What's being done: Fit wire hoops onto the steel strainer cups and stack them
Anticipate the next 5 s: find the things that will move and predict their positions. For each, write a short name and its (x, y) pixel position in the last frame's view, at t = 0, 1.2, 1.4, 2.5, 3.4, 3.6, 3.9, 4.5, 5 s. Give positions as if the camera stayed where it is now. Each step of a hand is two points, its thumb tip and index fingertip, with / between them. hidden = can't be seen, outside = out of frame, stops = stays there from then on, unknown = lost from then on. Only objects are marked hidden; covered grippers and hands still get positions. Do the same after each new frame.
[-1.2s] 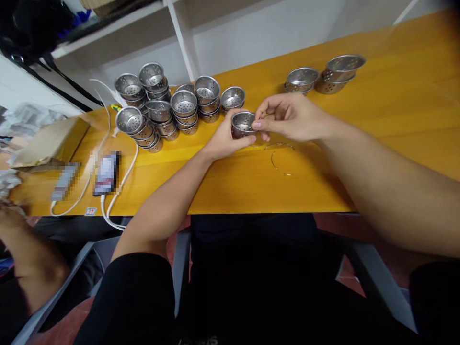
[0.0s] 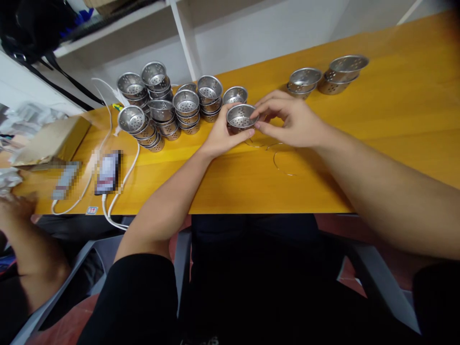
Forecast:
perforated steel strainer cup: (241, 119) (236, 93) stops
perforated steel strainer cup: (305, 79) (297, 77) (304, 81) (294, 90) (296, 93) (300, 91) (294, 82) (255, 123) (243, 120)
perforated steel strainer cup: (300, 92) (292, 86) (295, 95) (287, 104) (293, 102) stops
left hand: (257, 129)/(244, 105) (242, 131)/(242, 125) (242, 131)/(242, 126) (241, 131)/(242, 126) (242, 132)/(241, 127) (242, 132)/(241, 128) (244, 134)/(242, 112) (256, 144)/(251, 110) (255, 131)/(243, 111)
right hand: (249, 131)/(249, 123) (276, 87)/(271, 68) (302, 86)/(303, 74) (287, 103)/(294, 101) (281, 107)/(292, 82) (281, 108)/(292, 86) (273, 99)/(285, 63) (249, 139)/(236, 108) (284, 141)/(286, 140)

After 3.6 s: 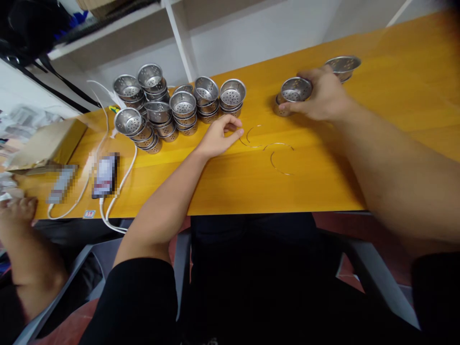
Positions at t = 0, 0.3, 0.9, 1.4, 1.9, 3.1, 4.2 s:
perforated steel strainer cup: (295, 91) (289, 83) (251, 124) (240, 120) (242, 123) (237, 125) (235, 115)
thin curved wire hoop: (278, 144) (278, 144) (278, 144) (278, 144) (273, 142) (267, 123) (267, 98)
left hand: (239, 132)/(239, 128) (241, 135)/(238, 112) (254, 144)/(248, 110) (252, 131)/(240, 112) (253, 137)/(241, 114) (252, 140)/(238, 112) (253, 123)/(239, 98)
right hand: (277, 108)/(288, 87) (269, 100)/(280, 64) (246, 139)/(232, 108) (281, 141)/(282, 140) (277, 147)/(278, 145) (275, 139)/(279, 137) (260, 98)/(264, 102)

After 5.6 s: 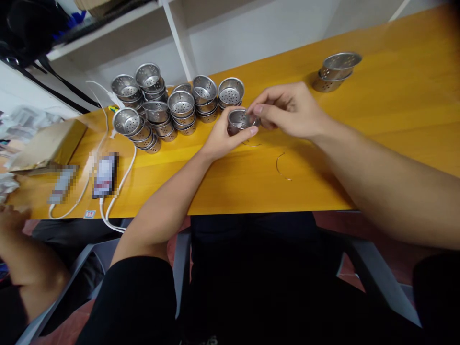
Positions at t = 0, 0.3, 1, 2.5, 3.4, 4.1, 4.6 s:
perforated steel strainer cup: (241, 122) (241, 122) (241, 121) (237, 118) (254, 105) stops
perforated steel strainer cup: (292, 97) (292, 97) (292, 97) (292, 97) hidden (293, 86) (244, 121)
thin curved wire hoop: (249, 113) (248, 118) (246, 120) (240, 118) hidden hidden hidden
left hand: (254, 133)/(245, 112) (255, 137)/(244, 110) (251, 137)/(243, 110) (253, 127)/(241, 101) (244, 129)/(242, 121) (243, 133)/(242, 123) (248, 139)/(242, 110)
right hand: (239, 110)/(244, 117) (239, 124)/(253, 119) (239, 131)/(253, 121) (241, 135)/(237, 129) (256, 109)/(259, 107) (280, 101)/(294, 61) (243, 137)/(236, 104)

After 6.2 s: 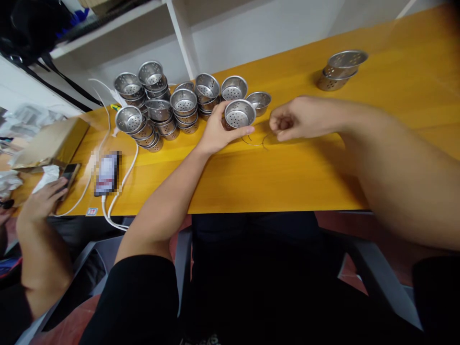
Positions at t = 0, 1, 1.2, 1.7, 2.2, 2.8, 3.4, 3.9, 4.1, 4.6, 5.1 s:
thin curved wire hoop: (267, 135) (293, 131) (289, 131) (275, 115) (272, 93) (257, 107) (255, 109) (252, 115) (251, 116) (252, 109) (244, 118)
left hand: (251, 129)/(241, 102) (252, 136)/(243, 109) (253, 140)/(243, 109) (253, 132)/(243, 100) (255, 133)/(242, 107) (258, 136)/(244, 103) (264, 132)/(245, 109) (258, 132)/(247, 109) (258, 129)/(247, 107) (256, 131)/(245, 108) (253, 129)/(241, 105)
right hand: (276, 138)/(275, 134) (297, 133)/(301, 136) (291, 136)/(302, 136) (280, 121)/(275, 117) (257, 100)/(267, 100) (241, 110)/(253, 114) (239, 109)/(249, 110) (247, 126)/(258, 115) (244, 128)/(256, 118) (251, 112)/(253, 113) (245, 137)/(248, 128)

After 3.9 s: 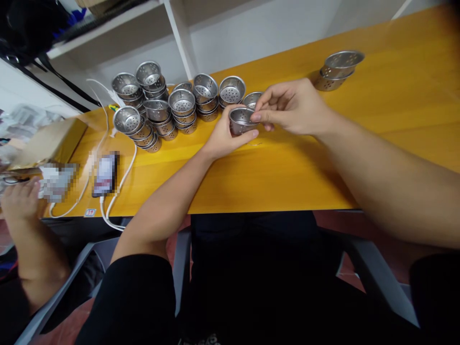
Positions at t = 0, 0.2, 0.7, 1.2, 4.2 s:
perforated steel strainer cup: (243, 121) (242, 120) (243, 120) (239, 118) (257, 94)
perforated steel strainer cup: (343, 62) (343, 62) (343, 62) (343, 62) (316, 76)
perforated steel strainer cup: (331, 80) (331, 80) (331, 80) (331, 80) (306, 92)
left hand: (256, 132)/(245, 109) (256, 129)/(246, 107) (254, 131)/(243, 108) (251, 129)/(239, 105) (246, 129)/(245, 122)
right hand: (245, 126)/(255, 116) (241, 128)/(254, 119) (249, 112)/(251, 113) (243, 137)/(246, 128) (295, 98)/(311, 80)

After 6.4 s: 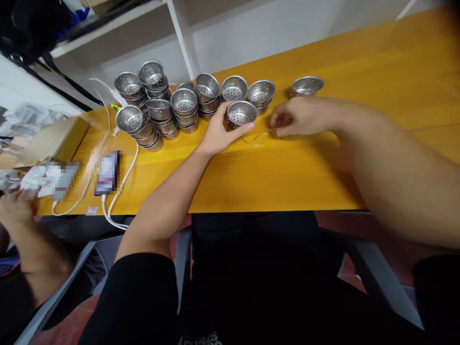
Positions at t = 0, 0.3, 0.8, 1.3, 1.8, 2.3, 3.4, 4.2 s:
thin curved wire hoop: (264, 133) (272, 138) (268, 120) (270, 108) (271, 97) (272, 96) (254, 107) (251, 116)
left hand: (252, 128)/(240, 105) (252, 137)/(243, 107) (251, 138)/(243, 108) (246, 131)/(238, 98) (254, 131)/(242, 105) (246, 126)/(239, 101) (258, 136)/(244, 104) (253, 135)/(246, 107)
right hand: (274, 133)/(273, 131) (275, 141)/(279, 140) (274, 135)/(279, 133) (260, 116)/(266, 114) (265, 99)/(263, 99) (268, 99)/(264, 102) (247, 108)/(242, 109) (248, 124)/(256, 118)

